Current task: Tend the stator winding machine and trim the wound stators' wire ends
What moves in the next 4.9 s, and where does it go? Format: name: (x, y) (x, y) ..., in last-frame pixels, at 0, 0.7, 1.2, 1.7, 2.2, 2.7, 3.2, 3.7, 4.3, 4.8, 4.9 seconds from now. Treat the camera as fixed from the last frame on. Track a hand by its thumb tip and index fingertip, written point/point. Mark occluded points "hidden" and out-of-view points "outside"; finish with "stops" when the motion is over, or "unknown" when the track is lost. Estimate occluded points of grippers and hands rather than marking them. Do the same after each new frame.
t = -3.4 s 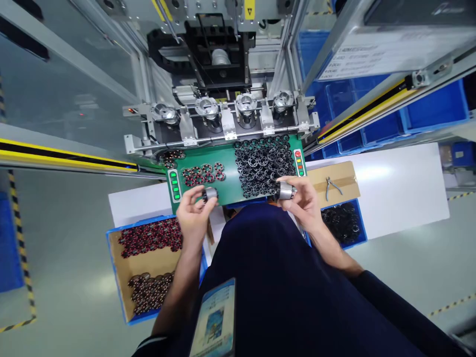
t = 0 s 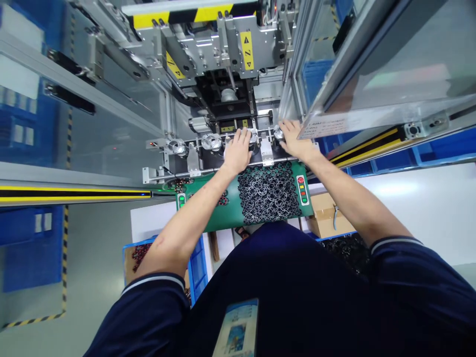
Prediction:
unwound steel stator with black insulator: hidden (253, 192) (229, 202) (212, 222) (206, 221) (212, 222) (190, 211) (166, 143) (170, 141) (172, 145) (172, 145)
unwound steel stator with black insulator: hidden (263, 189) (287, 186) (310, 211) (316, 210) (311, 210) (312, 190) (213, 136) (214, 134) (210, 138) (210, 138)
left hand: (251, 151)/(250, 128) (259, 197)/(258, 185) (236, 206)/(234, 193) (218, 221)/(211, 218) (213, 219)/(204, 214) (218, 219)/(212, 214) (199, 210)/(192, 202) (174, 147)/(168, 135) (177, 148)/(176, 135) (178, 152)/(176, 133) (186, 159)/(174, 135)
right hand: (275, 138)/(279, 129) (265, 194)/(260, 187) (284, 194)/(285, 179) (306, 209)/(312, 207) (312, 208)/(318, 207) (308, 211)/(313, 206) (304, 193)/(314, 186) (207, 138)/(211, 131) (212, 138)/(214, 129) (216, 149)/(208, 130) (218, 158)/(209, 131)

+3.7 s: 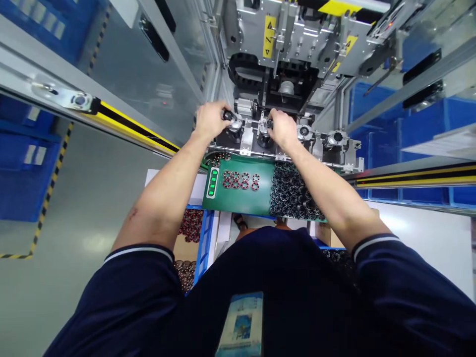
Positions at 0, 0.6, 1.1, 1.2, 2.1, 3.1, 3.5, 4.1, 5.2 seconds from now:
stator wound with red wire: (255, 186) (255, 186) (255, 186) (255, 186) (255, 186) (247, 210) (242, 250) (347, 338) (340, 337)
left hand: (230, 122)/(228, 109) (231, 124)/(234, 112) (233, 128)/(236, 110) (236, 136)/(234, 111) (243, 169)/(237, 158) (253, 210)/(249, 211) (252, 253)/(233, 238) (337, 326)/(353, 343) (312, 307)/(312, 311)
right hand: (263, 124)/(268, 118) (266, 126)/(269, 117) (268, 136)/(266, 116) (266, 145)/(267, 118) (296, 143)/(301, 126) (329, 219)/(325, 210) (334, 222)/(335, 210) (350, 355)/(340, 290) (345, 356)/(339, 293)

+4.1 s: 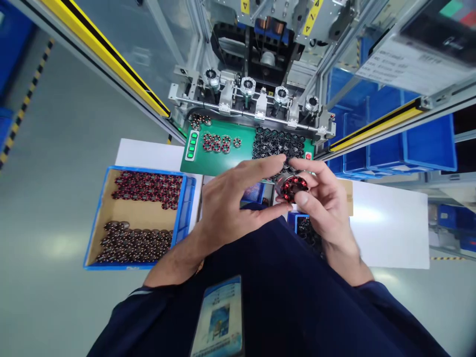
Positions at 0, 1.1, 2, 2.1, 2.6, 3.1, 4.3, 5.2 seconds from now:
stator wound with red wire: (292, 185) (288, 189) (297, 198) (288, 200) (279, 204) (265, 198) (272, 206) (273, 217)
left hand: (289, 200)/(290, 167) (269, 191)/(270, 195) (264, 203)/(251, 186) (285, 231)/(266, 179) (286, 215)/(292, 187) (284, 195)/(275, 184) (285, 203)/(281, 190) (277, 227)/(289, 210)
right hand: (293, 196)/(291, 162) (290, 201)/(290, 165) (300, 204)/(301, 165) (292, 205)/(295, 165) (279, 216)/(278, 168) (332, 173)/(325, 175) (276, 200)/(274, 196) unknown

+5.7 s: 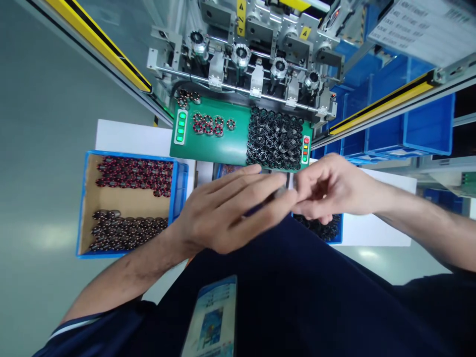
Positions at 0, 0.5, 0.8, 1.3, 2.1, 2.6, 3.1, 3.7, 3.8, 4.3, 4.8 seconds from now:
stator wound with red wire: (281, 196) (270, 198) (256, 191) (259, 185) (170, 207) (140, 208) (224, 151) (233, 146) stops
stator wound with copper wire: (231, 124) (231, 124) (231, 124) (231, 124) (231, 124) (228, 126) (248, 183) (258, 179) (255, 179) (284, 196) (305, 179)
left hand: (279, 205)/(291, 201) (270, 203)/(284, 205) (262, 193)/(275, 184) (263, 193)/(273, 182) (184, 212)/(180, 210) (161, 214)/(164, 215) (229, 156)/(231, 156) (265, 190)/(259, 172) (267, 190)/(254, 169) (292, 219)/(288, 180) (265, 200)/(265, 205)
right hand: (286, 214)/(299, 215) (281, 210)/(296, 215) (297, 208)/(308, 196) (294, 208)/(306, 198) (227, 164)/(227, 155) (230, 132)/(233, 131) (242, 186)/(256, 190) (264, 195)/(269, 186) (294, 181)/(291, 167) (296, 195)/(279, 169) (306, 183)/(301, 164)

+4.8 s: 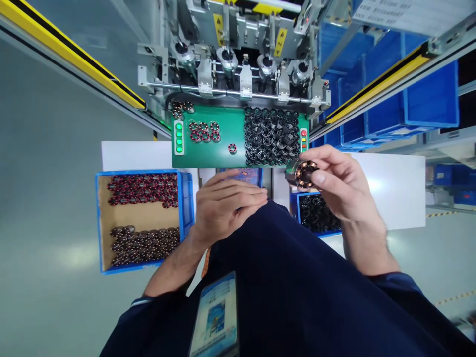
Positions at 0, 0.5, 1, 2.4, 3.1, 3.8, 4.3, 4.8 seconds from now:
stator wound with copper wire: (303, 175) (285, 189) (284, 199) (267, 220) (255, 217) (256, 214) (260, 208) (268, 223)
left hand: (267, 199)/(268, 204) (273, 190)/(270, 185) (271, 183)/(275, 183) (283, 206)/(278, 198) (287, 207)/(272, 193) (273, 199)/(269, 191) (251, 182)/(276, 206) (277, 229)/(285, 219)
right hand: (305, 178)/(298, 159) (288, 195)/(289, 168) (289, 204)/(283, 173) (306, 185)/(304, 185) (284, 212)/(291, 203) (268, 202)/(266, 192) (281, 217)/(286, 213) (292, 230)/(303, 201)

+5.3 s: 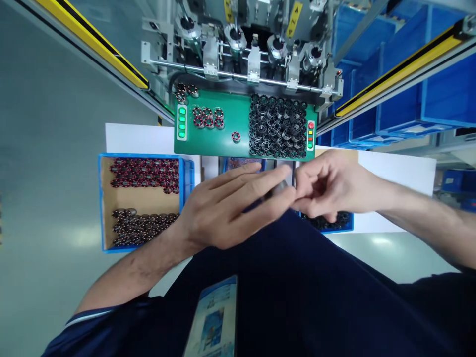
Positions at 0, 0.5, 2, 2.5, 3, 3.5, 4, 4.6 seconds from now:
stator wound with copper wire: (280, 188) (277, 198) (230, 155) (237, 142) stops
stator wound with red wire: (219, 123) (219, 123) (219, 123) (216, 117) (239, 137) (272, 167) (297, 163) (296, 168)
left hand: (281, 200)/(291, 198) (278, 201)/(288, 207) (237, 160)/(232, 152) (224, 135)/(218, 127) (246, 155)/(239, 139) (275, 188)/(276, 165) (257, 181)/(260, 186) (272, 171)/(270, 177)
right hand: (282, 217)/(300, 212) (285, 212)/(297, 213) (282, 199)/(282, 199) (285, 194)/(284, 198) (281, 184)/(282, 184) (283, 175)/(278, 146) (307, 169)/(290, 137) (304, 177)/(289, 148)

